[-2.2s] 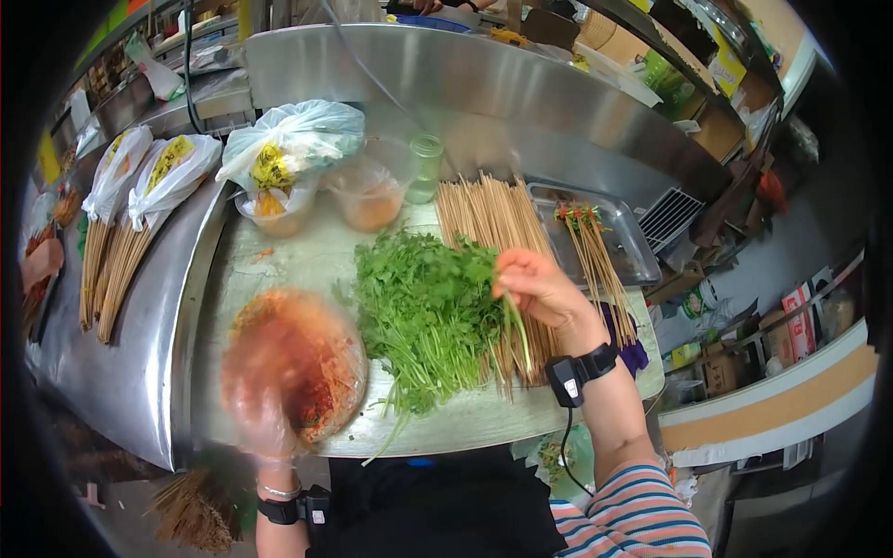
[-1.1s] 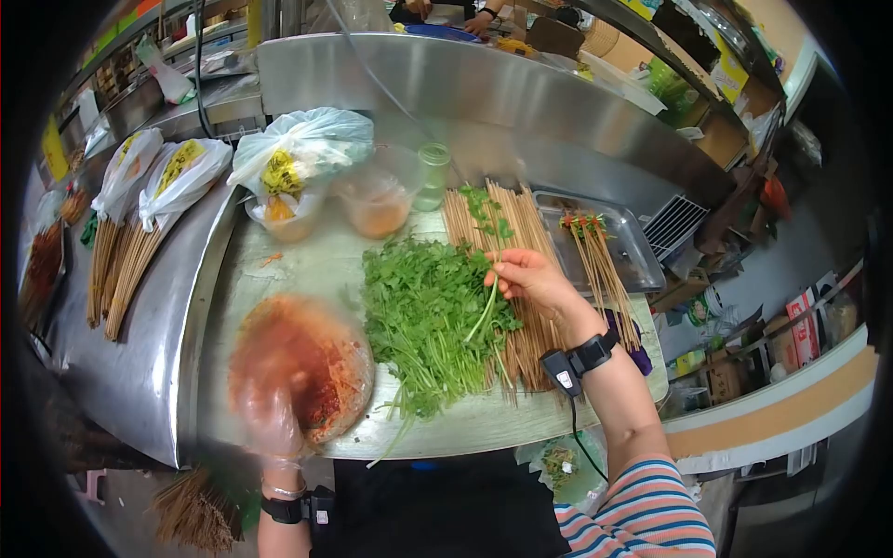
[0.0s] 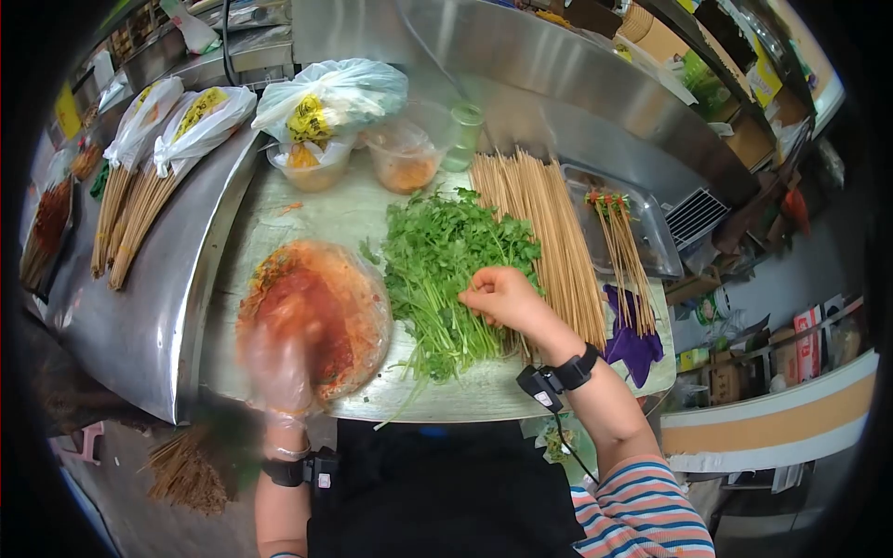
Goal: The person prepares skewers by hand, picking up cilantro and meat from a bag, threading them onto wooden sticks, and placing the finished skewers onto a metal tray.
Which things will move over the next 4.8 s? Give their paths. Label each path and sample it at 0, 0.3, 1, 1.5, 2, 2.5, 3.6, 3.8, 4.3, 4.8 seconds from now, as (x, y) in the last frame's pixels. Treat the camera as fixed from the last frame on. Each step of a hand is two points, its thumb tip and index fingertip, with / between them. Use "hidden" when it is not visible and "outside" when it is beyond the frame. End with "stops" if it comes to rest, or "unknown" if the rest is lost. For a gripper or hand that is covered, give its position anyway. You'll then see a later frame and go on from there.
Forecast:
cilantro sprig: (467, 286) (501, 269) (495, 244) (511, 231) (518, 237) (509, 268) (383, 328) (387, 333) (418, 382) (425, 372)
left hand: (298, 329)/(292, 307) (292, 330)/(290, 307) (291, 329)/(293, 307) (296, 332)/(295, 308) (294, 330)/(291, 309) (296, 330)/(296, 308) (343, 339)/(342, 319) (353, 340)/(354, 320) (334, 398)/(339, 384) (307, 291)/(296, 284)
right hand: (464, 298)/(473, 300) (499, 283)/(497, 277) (493, 263)/(497, 247) (513, 258)/(516, 249) (527, 248)/(518, 252) (526, 264)/(508, 262) (425, 313)/(417, 277) (397, 354)/(380, 316) (427, 381)/(426, 374) (438, 372)/(439, 362)

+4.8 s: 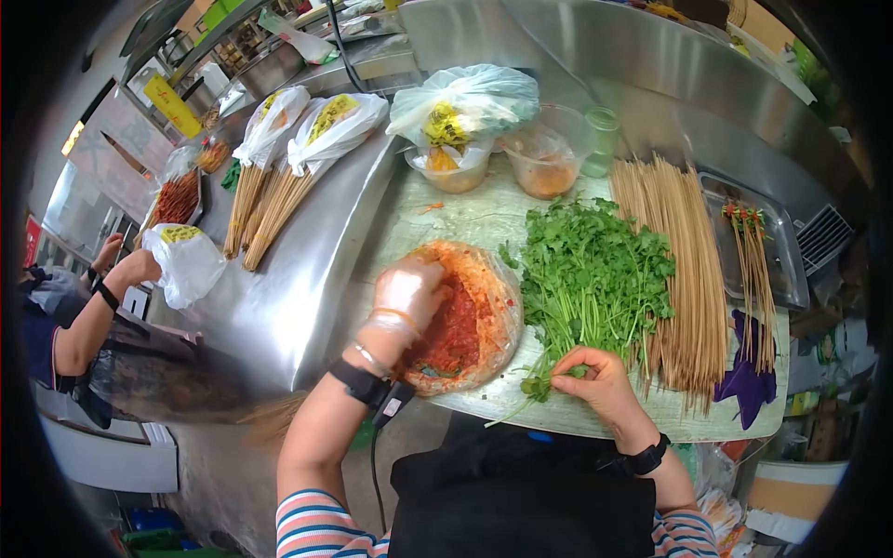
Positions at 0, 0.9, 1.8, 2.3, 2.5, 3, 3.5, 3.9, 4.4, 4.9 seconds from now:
cilantro sprig: (543, 381) (548, 382) (499, 348) (479, 314) (475, 309) (463, 314) (470, 312) (471, 314) (477, 288) (504, 316)
marinated meat piece: hidden (408, 323) (472, 352) (455, 331) (460, 332) (446, 333) (455, 330) (454, 333) (460, 312) (479, 338)
pair of wooden skewers: hidden hidden hidden hidden hidden hidden hidden (709, 254) (600, 298) (629, 309)
left hand: (442, 290)/(432, 282) (407, 320)/(424, 316) (479, 363)/(493, 349) (450, 336)/(454, 320) (453, 333)/(452, 316) (454, 333)/(455, 314) (454, 329)/(455, 313) (452, 333)/(451, 314) (435, 327)/(439, 302) (458, 355)/(466, 333)
right hand: (556, 383)/(559, 373) (559, 389)/(562, 379) (503, 367)/(502, 355) outside/(277, 545) unknown

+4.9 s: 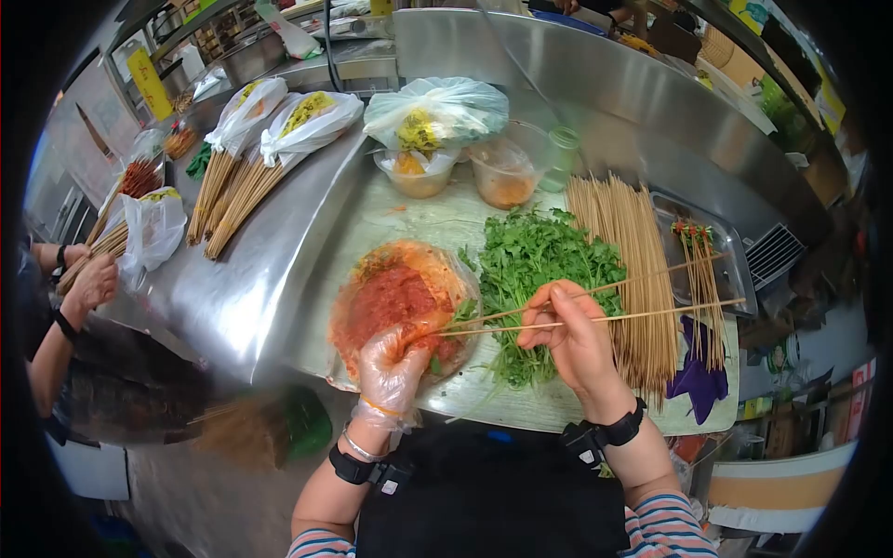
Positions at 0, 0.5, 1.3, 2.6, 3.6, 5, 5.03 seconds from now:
cilantro sprig: (460, 318) (458, 321) (436, 313) (432, 299) (707, 231) hidden hidden
marinated meat piece: (435, 339) (436, 341) (430, 335) (426, 322) (701, 233) hidden hidden
pair of wooden skewers: (586, 306) (598, 305) (589, 296) (521, 431) (713, 286) hidden hidden
left hand: (425, 347)/(433, 325) (438, 346)/(439, 321) (416, 328)/(429, 314) (417, 324)/(415, 306) (382, 315)/(371, 292) (390, 320)/(390, 297) (391, 320)/(391, 298)
right hand: (560, 288)/(536, 303) (555, 289)/(536, 305) (561, 277)/(539, 293) (445, 358)/(442, 345) (701, 270)/(693, 267) (602, 282)/(606, 289) (603, 285)/(607, 292)

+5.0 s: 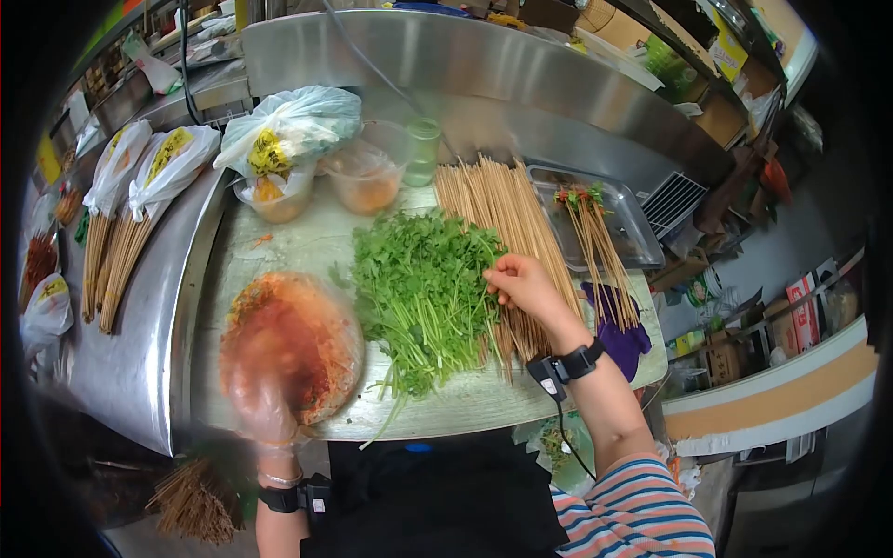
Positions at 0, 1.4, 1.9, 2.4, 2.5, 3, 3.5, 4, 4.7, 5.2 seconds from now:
cilantro sprig: (481, 259) (483, 260) (410, 345) (377, 371) (367, 384) (372, 366) (395, 388) (404, 395) (410, 396) (417, 396)
left hand: (268, 363)/(263, 340) (271, 363)/(266, 344) (327, 371)/(326, 349) (348, 373)/(353, 359) (339, 378)/(344, 357) (331, 373)/(332, 354) (309, 414)/(312, 398) (277, 317)/(269, 311) (243, 341)/(245, 335) (236, 348)/(236, 344)
right hand: (483, 274)/(489, 280) (497, 267)/(485, 261) (424, 344)/(409, 338) (384, 365)/(378, 354) (378, 373)/(369, 361) (374, 390)/(353, 343) (398, 384)/(399, 377) (411, 392)/(412, 385) (419, 392)/(419, 386) (429, 390)/(430, 383)

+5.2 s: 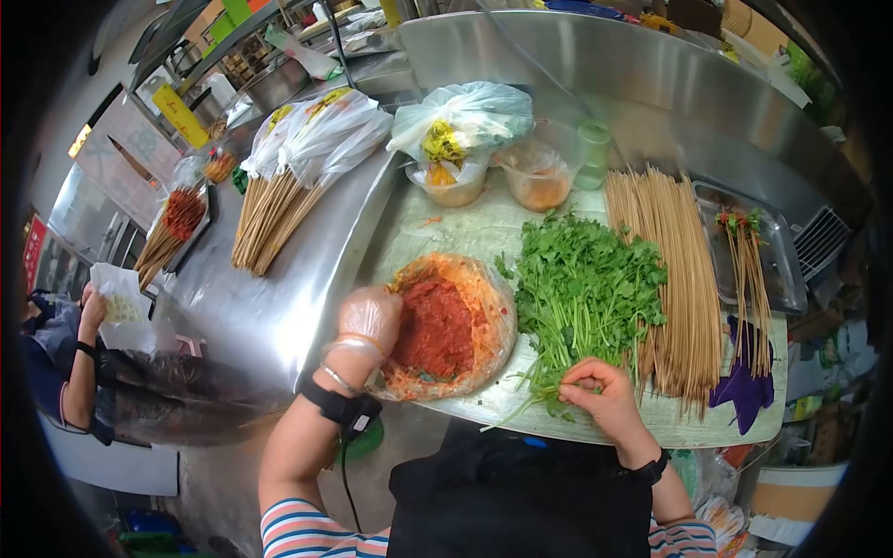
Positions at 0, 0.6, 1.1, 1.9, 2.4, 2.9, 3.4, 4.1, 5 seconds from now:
cilantro sprig: (551, 395) (545, 398) (523, 391) (483, 346) (480, 342) (462, 316) (478, 345) (490, 360) (485, 347)
marinated meat piece: (398, 293) (423, 340) (434, 338) (460, 353) (464, 348) (446, 332) (454, 346) (468, 357) (472, 360)
pair of wooden skewers: hidden hidden hidden hidden (708, 267) (645, 281) (624, 365) (640, 316) (632, 289)
left hand: (390, 314)/(391, 311) (420, 332)/(426, 312) (435, 337)/(445, 326) (453, 351)/(462, 333) (452, 345)/(457, 326) (437, 335)/(441, 307) (452, 348)/(462, 328) (472, 363)/(480, 339) (458, 343)/(482, 332)
right hand: (564, 392)/(567, 386) (557, 395)/(559, 389) (534, 386)/(533, 378) (645, 270)/(648, 259) (696, 272)/(699, 281) (587, 322)/(581, 316) (529, 376)/(509, 381) (591, 307)/(567, 327) (558, 302)/(540, 318)

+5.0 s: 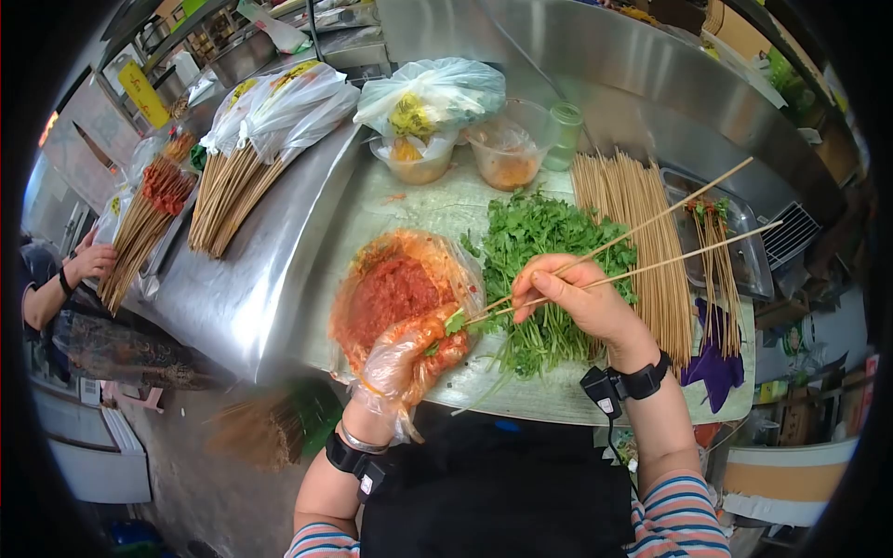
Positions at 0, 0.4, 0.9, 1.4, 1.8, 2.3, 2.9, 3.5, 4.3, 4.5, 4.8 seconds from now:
cilantro sprig: (458, 325) (434, 295) (434, 293) (433, 293) (438, 291) (428, 294) (427, 302) (426, 305) (660, 200) (723, 190) (734, 203)
marinated meat piece: (444, 339) (426, 319) (427, 315) (424, 315) (426, 311) (419, 313) (408, 318) (407, 317) (649, 201) (717, 187) (724, 203)
pair of wooden skewers: (614, 262) (616, 335) (607, 362) (554, 405) (499, 402) (486, 407) (481, 391) (493, 403) (707, 308) (741, 263) (740, 258)
left hand: (430, 321)/(453, 309) (402, 308)/(416, 289) (404, 312)/(418, 292) (405, 317)/(412, 292) (406, 318)/(408, 297) (397, 317)/(397, 298) (404, 320)/(406, 300) (404, 319)/(407, 300) (356, 307)/(352, 279) (360, 311)/(355, 282) (365, 311)/(364, 287)
right hand: (537, 275)/(518, 292) (557, 316)/(530, 325) (538, 336)/(514, 339) (492, 357)/(480, 353) (455, 374)/(451, 374) (435, 373)/(430, 367) (424, 369)/(408, 323) (433, 365)/(417, 349) (717, 296)/(702, 275) (749, 250)/(741, 236) (734, 240)/(719, 234)

